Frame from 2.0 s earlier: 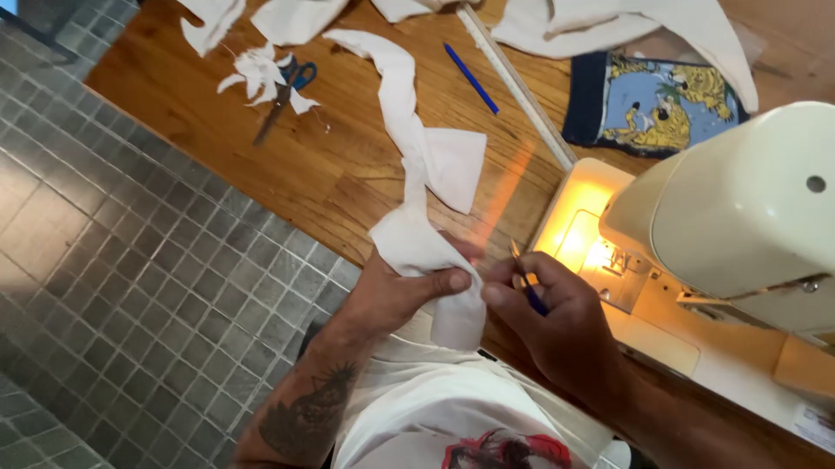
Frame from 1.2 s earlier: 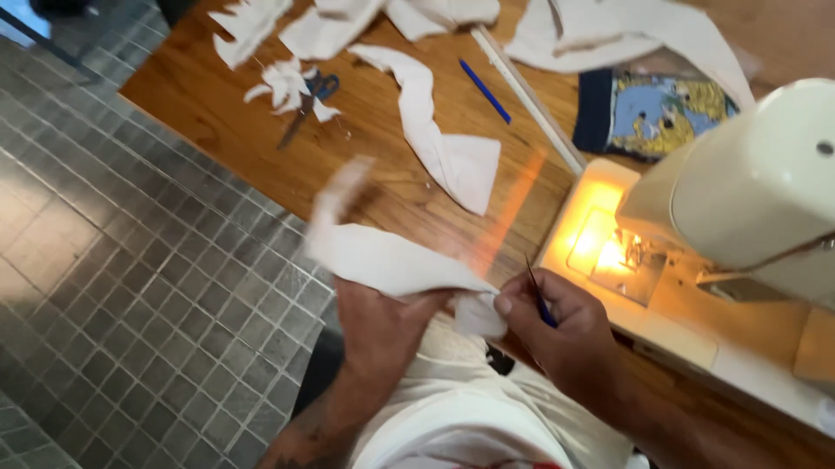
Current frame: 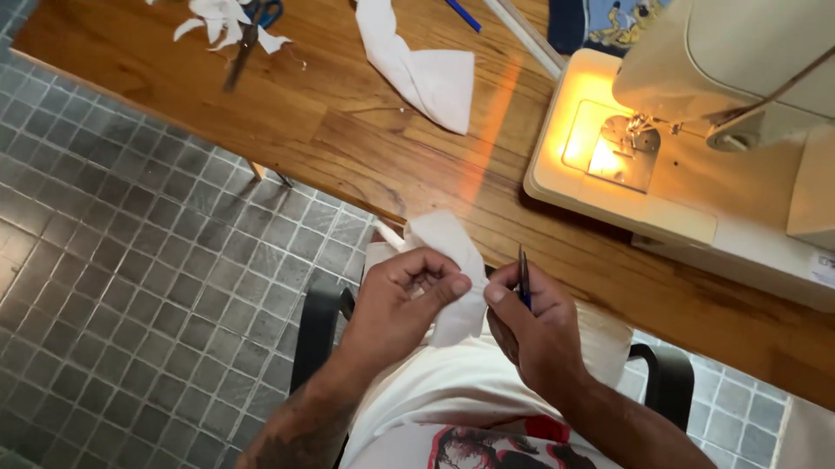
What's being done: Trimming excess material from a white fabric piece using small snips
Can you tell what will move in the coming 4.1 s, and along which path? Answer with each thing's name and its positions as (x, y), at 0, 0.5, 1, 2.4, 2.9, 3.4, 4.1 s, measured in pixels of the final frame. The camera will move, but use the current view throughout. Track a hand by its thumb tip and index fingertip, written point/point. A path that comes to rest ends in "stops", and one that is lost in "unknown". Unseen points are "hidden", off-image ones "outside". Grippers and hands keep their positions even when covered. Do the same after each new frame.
white fabric strip: (451, 254) (479, 273) (480, 280) (498, 291) stops
small blue-handled thread snips: (524, 280) (538, 296) (524, 359) (524, 332) (529, 330) (519, 327) (519, 327)
left hand: (469, 281)/(459, 284) (480, 293)/(471, 288) (485, 296)/(466, 294) (504, 314)/(488, 310) (504, 313)/(488, 310) stops
right hand: (489, 287)/(495, 300) (504, 298)/(509, 313) (505, 381)/(529, 367) (530, 341)/(540, 381) (537, 338)/(535, 382) (524, 338)/(529, 379) (523, 336)/(530, 381)

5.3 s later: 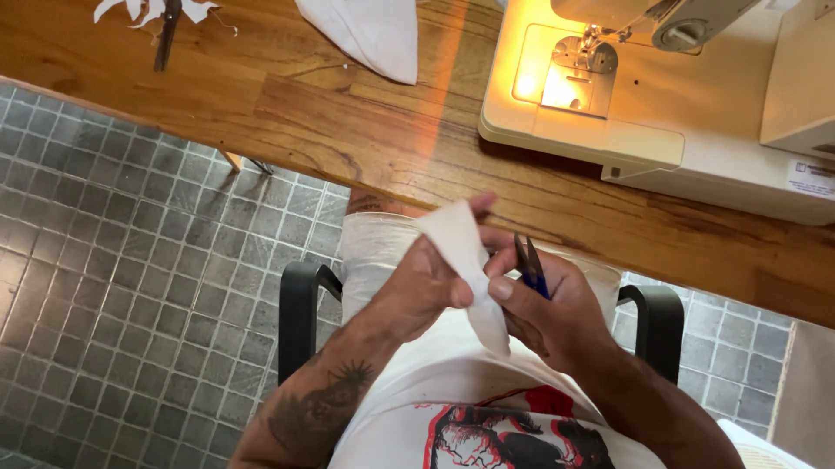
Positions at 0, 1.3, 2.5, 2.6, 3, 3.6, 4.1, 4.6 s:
white fabric strip: (462, 254) (419, 255) (422, 267) (420, 264) (424, 266) (476, 260) (482, 259) (492, 270)
small blue-handled thread snips: (532, 270) (500, 308) (507, 320) (507, 317) (507, 319) (539, 319) (549, 333) (556, 346)
left hand: (475, 303)/(492, 194) (476, 289)/(454, 264) (484, 306)/(460, 282) (483, 305)/(459, 275) (485, 305)/(460, 278) (525, 311)/(510, 269) (530, 318)/(524, 274) (535, 329)/(528, 284)
right hand: (488, 285)/(481, 279) (511, 312)/(518, 366) (520, 329)/(530, 379) (521, 327)/(530, 377) (516, 328)/(533, 373) (551, 330)/(554, 376) (562, 345)/(552, 395) (572, 363)/(557, 399)

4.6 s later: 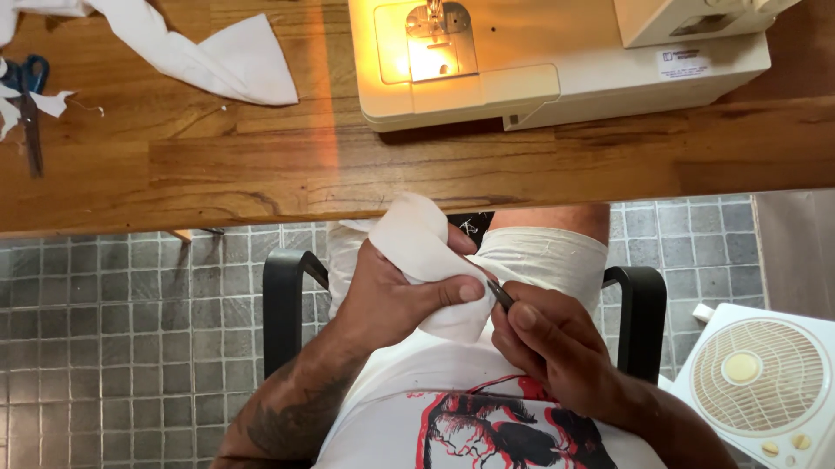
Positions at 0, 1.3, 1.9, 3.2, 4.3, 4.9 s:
white fabric strip: (421, 249) (405, 248) (405, 251) (411, 240) (397, 238) (403, 235)
small blue-handled thread snips: (504, 298) (491, 297) (486, 292) (529, 255) (461, 295) (470, 294)
left hand: (479, 289)/(461, 250) (469, 290)/(451, 254) (467, 285)/(446, 253) (450, 284)/(437, 245) (426, 240)/(445, 250) (430, 234)/(445, 240)
right hand: (518, 308)/(523, 347) (502, 304)/(514, 347) (497, 303)/(511, 344) (487, 262)/(480, 265) (467, 293)/(469, 345) (476, 275)/(466, 322)

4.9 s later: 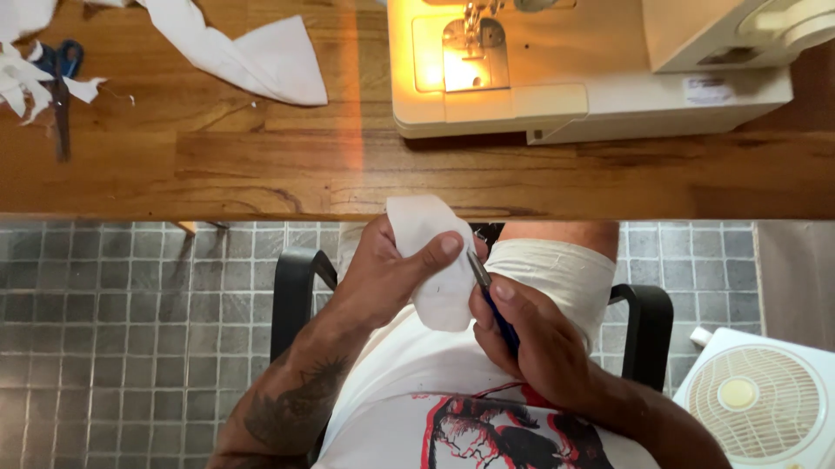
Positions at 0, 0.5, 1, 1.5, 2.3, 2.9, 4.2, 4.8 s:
white fabric strip: (431, 237) (433, 234) (437, 231) (440, 234) (442, 235) (441, 227) (438, 217) (437, 218)
small blue-handled thread snips: (492, 300) (496, 294) (497, 289) (500, 289) (539, 249) (535, 240) (496, 284) (497, 264)
left hand: (460, 238)/(470, 245) (466, 236)/(471, 241) (469, 234)/(465, 235) (472, 242)/(471, 247) (483, 250)/(475, 253) (462, 246)/(461, 242) (463, 224)/(462, 221) (471, 227)/(461, 228)
right hand: (500, 281)/(486, 328) (500, 272)/(487, 319) (495, 267)/(493, 312) (509, 272)/(492, 318) (506, 256)/(502, 255) (491, 245)/(488, 242) (503, 254)/(495, 312) (510, 249)/(496, 307)

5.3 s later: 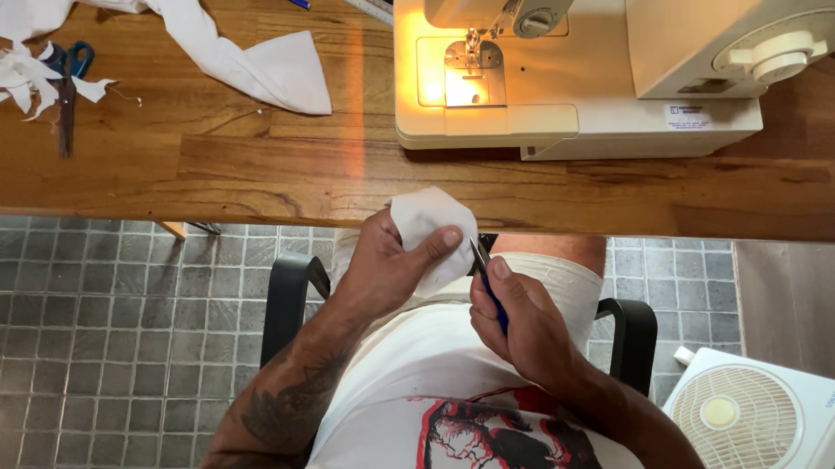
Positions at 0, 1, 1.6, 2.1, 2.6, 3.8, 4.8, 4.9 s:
white fabric strip: (433, 221) (437, 224) (438, 226) (433, 227) (441, 242) (460, 239) (448, 205) (440, 203)
small blue-handled thread snips: (488, 283) (482, 262) (490, 279) (480, 261) (532, 249) (534, 245) (541, 265) (532, 296)
left hand: (467, 232)/(460, 234) (468, 233)/(458, 237) (468, 239)/(463, 239) (466, 241)/(457, 242) (474, 265)/(471, 260) (483, 291)/(481, 245) (473, 249)/(469, 236) (470, 245)/(493, 229)
right hand: (499, 256)/(483, 315) (492, 256)/(486, 309) (502, 257)/(491, 314) (493, 257)/(489, 314) (486, 256)/(485, 251) (489, 252)/(490, 245) (544, 251)/(513, 260) (526, 284)/(519, 311)

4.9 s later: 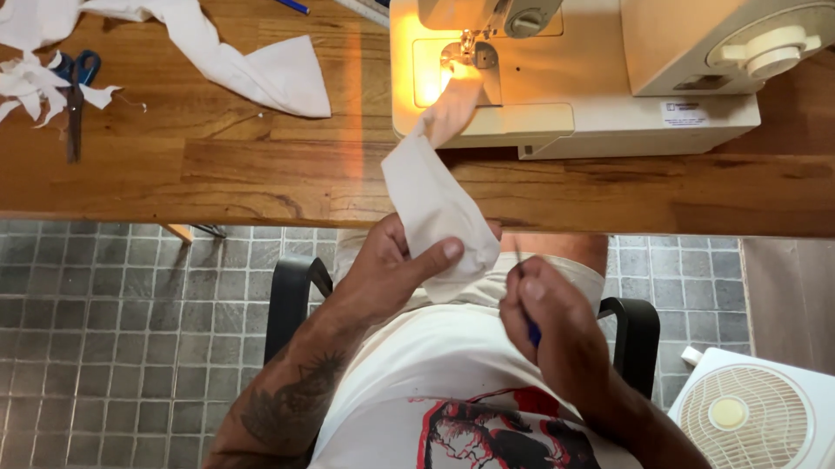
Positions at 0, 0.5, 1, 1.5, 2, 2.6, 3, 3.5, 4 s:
small blue-handled thread snips: (526, 296) (498, 299) (497, 291) (494, 279) (487, 273) (491, 289) (492, 286) stops
left hand: (462, 245)/(486, 230) (454, 240)/(459, 232) (452, 240)/(454, 230) (456, 243)/(456, 232) (459, 248)/(468, 240) (458, 242)/(461, 242) (464, 247)/(463, 240) (465, 251)/(455, 245) (463, 250)/(455, 247)
right hand: (519, 284)/(513, 311) (505, 290)/(491, 333) (501, 283)/(491, 324) (497, 278)/(496, 318) (493, 278)/(495, 319) (495, 287)/(494, 327) (498, 279)/(492, 321) stops

